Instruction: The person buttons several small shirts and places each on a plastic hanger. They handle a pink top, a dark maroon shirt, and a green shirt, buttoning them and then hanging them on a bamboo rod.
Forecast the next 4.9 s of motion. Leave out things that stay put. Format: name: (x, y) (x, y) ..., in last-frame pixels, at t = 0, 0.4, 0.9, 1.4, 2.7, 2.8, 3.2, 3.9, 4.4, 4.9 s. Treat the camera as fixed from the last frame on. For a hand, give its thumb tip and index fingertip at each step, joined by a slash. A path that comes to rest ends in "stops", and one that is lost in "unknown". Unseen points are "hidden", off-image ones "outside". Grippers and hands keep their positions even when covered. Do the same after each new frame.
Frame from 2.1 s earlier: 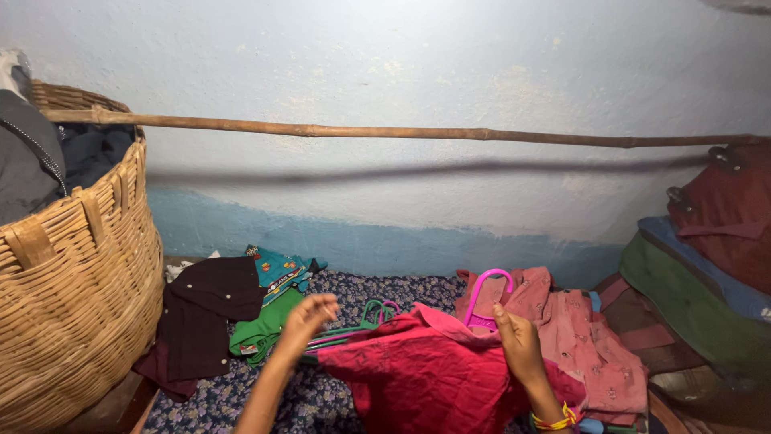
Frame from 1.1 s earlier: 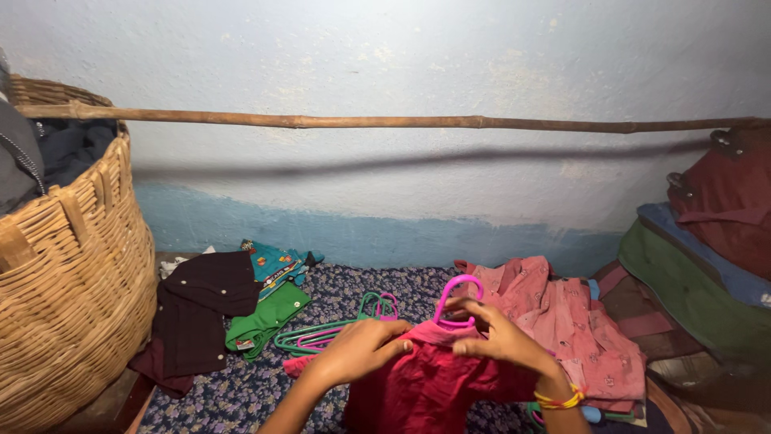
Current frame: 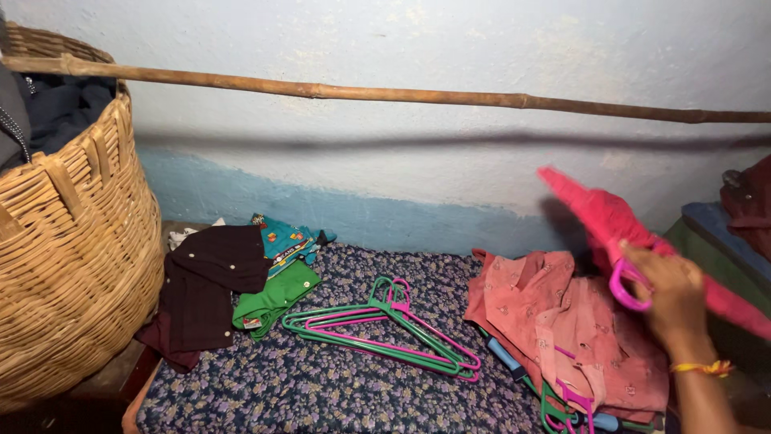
red-pink patterned top: (632, 241) (596, 336) (587, 335) (588, 324) stops
pink plastic hanger: (626, 275) (573, 396) (563, 395) (570, 377) stops
dark maroon shirt: (205, 287) (205, 287) (205, 287) (205, 287) (288, 327) (288, 324) (285, 317) (388, 323) (418, 345) (411, 364)
bunch of pink and green hangers: (392, 335) (392, 335) (392, 335) (383, 323) (407, 328) stops
right hand: (633, 279)/(625, 245) (577, 408)/(574, 361) (564, 383)/(557, 346) (422, 345)/(425, 323) (368, 337)/(360, 326) (358, 341)/(354, 321) (362, 392)/(342, 385) (438, 293)/(438, 268) (425, 307)/(435, 271) (458, 286)/(455, 285)

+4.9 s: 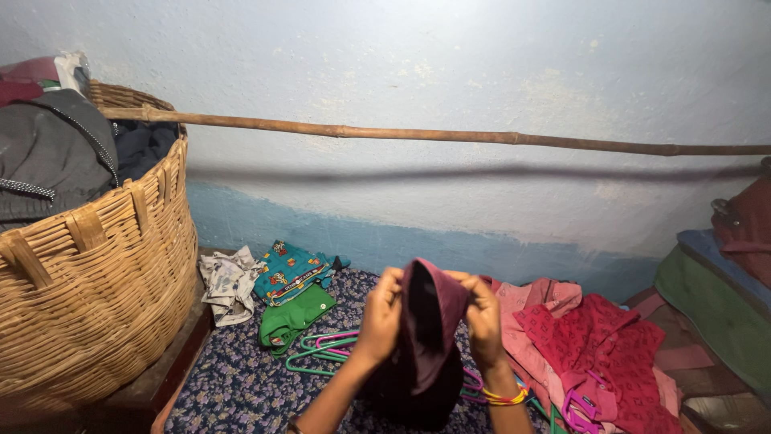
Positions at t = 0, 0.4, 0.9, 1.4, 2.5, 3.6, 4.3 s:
dark maroon shirt: (419, 356) (439, 364) (392, 376) (381, 378) (382, 384) (385, 385) (386, 389)
left hand: (403, 285)/(409, 281) (387, 315)/(381, 300) (353, 324)/(353, 311) (381, 379)/(377, 362) (387, 359)/(387, 357) (392, 364)/(390, 359) (392, 383)/(393, 383)
right hand: (461, 299)/(458, 298) (509, 309)/(513, 298) (448, 331)/(451, 315) (397, 375)/(396, 370) (390, 361)/(396, 363) (397, 358)/(393, 361) (398, 377)/(394, 377)

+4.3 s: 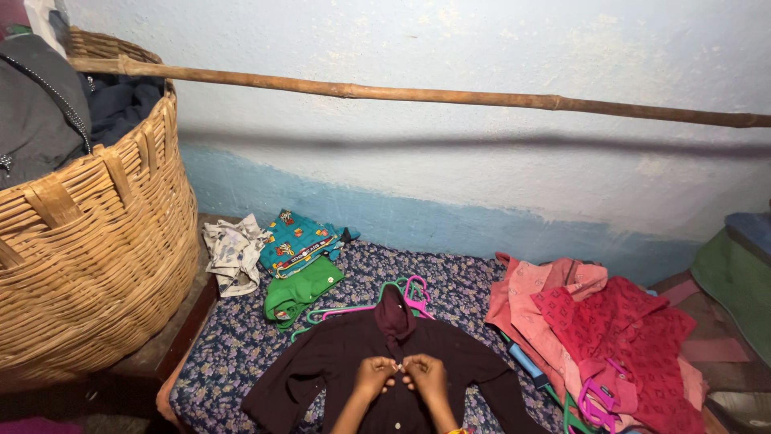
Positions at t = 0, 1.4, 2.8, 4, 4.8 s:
left hand: (400, 361)/(401, 361) (399, 357)/(399, 358) (396, 340)/(395, 339) (402, 359)/(399, 351) (404, 349)/(399, 337)

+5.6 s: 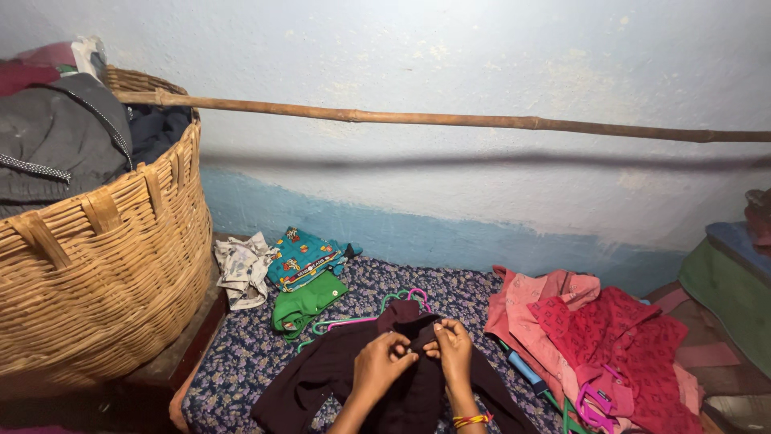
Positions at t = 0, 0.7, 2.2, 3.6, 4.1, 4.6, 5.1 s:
dark maroon shirt: (407, 386) (401, 388) (404, 386) (424, 345) (413, 326) (422, 308) (426, 337)
left hand: (410, 352)/(402, 344) (404, 350)/(408, 354) (392, 359)/(387, 355) (467, 305)/(482, 285) (411, 242)/(424, 229) (351, 240)/(354, 235) (340, 252)/(359, 265)
right hand: (438, 326)/(438, 324) (411, 354)/(411, 353) (435, 348)/(434, 349) (475, 318)/(464, 294) (494, 309)/(502, 293) (546, 292)/(540, 284) (566, 291)/(550, 298)

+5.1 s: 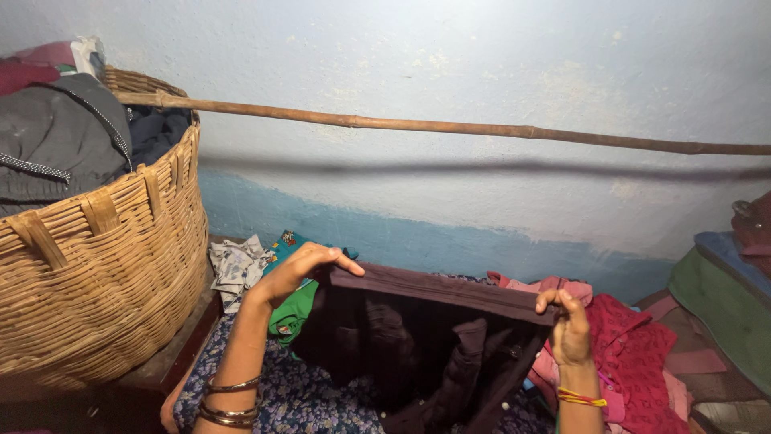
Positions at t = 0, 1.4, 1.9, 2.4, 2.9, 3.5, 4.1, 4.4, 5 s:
dark maroon shirt: (422, 344) (535, 346) (480, 359) (411, 370) (432, 357) (470, 360) (467, 359) (454, 374) (483, 391)
green plastic hanger: hidden (377, 336) (410, 259) (487, 239) (424, 199) (524, 261) (437, 229) (428, 251) (448, 293)
left hand: (337, 257)/(356, 271) (317, 351)/(316, 338) (362, 305)/(372, 306) (411, 318)/(410, 310) (352, 283)/(352, 288) (413, 332)/(405, 322) (333, 283)/(326, 280) (331, 289)/(326, 287) (363, 300)/(360, 296)
right hand: (560, 299)/(544, 305) (620, 307)/(616, 303) (509, 304)/(501, 299) (437, 315)/(435, 308) (546, 342)/(536, 315) (621, 285)/(621, 284) (628, 314)/(636, 317) (603, 334)/(599, 333) (498, 308)/(480, 310)

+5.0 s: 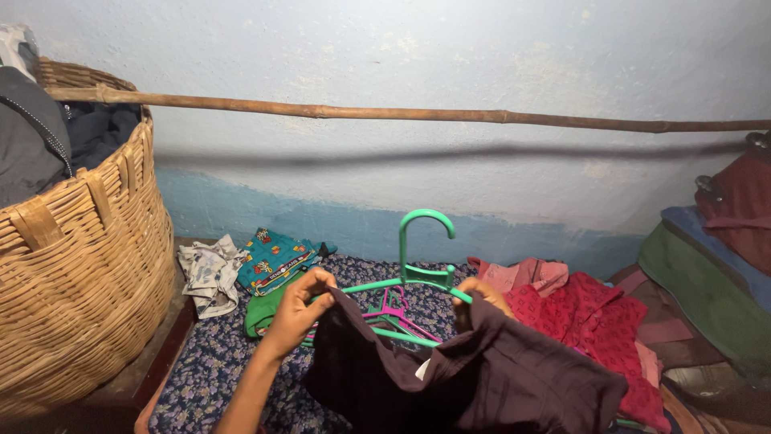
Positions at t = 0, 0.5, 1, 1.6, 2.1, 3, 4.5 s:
dark maroon shirt: (464, 380) (466, 366) (415, 344) (415, 366) (414, 366) (422, 383) (412, 382)
green plastic hanger: (422, 289) (419, 287) (401, 280) (411, 289) (418, 294) (475, 297) (477, 329)
left hand: (338, 299)/(335, 295) (334, 302)/(331, 299) (317, 296)/(313, 291) (326, 304)/(324, 301) (330, 303)/(328, 298) (361, 309)/(360, 303) (418, 346)/(423, 340)
right hand: (475, 295)/(458, 299) (540, 273)/(503, 283) (534, 305)/(523, 320) (524, 287)/(509, 289) (503, 296)/(491, 292) (496, 313)/(487, 299) (480, 318)/(485, 324)

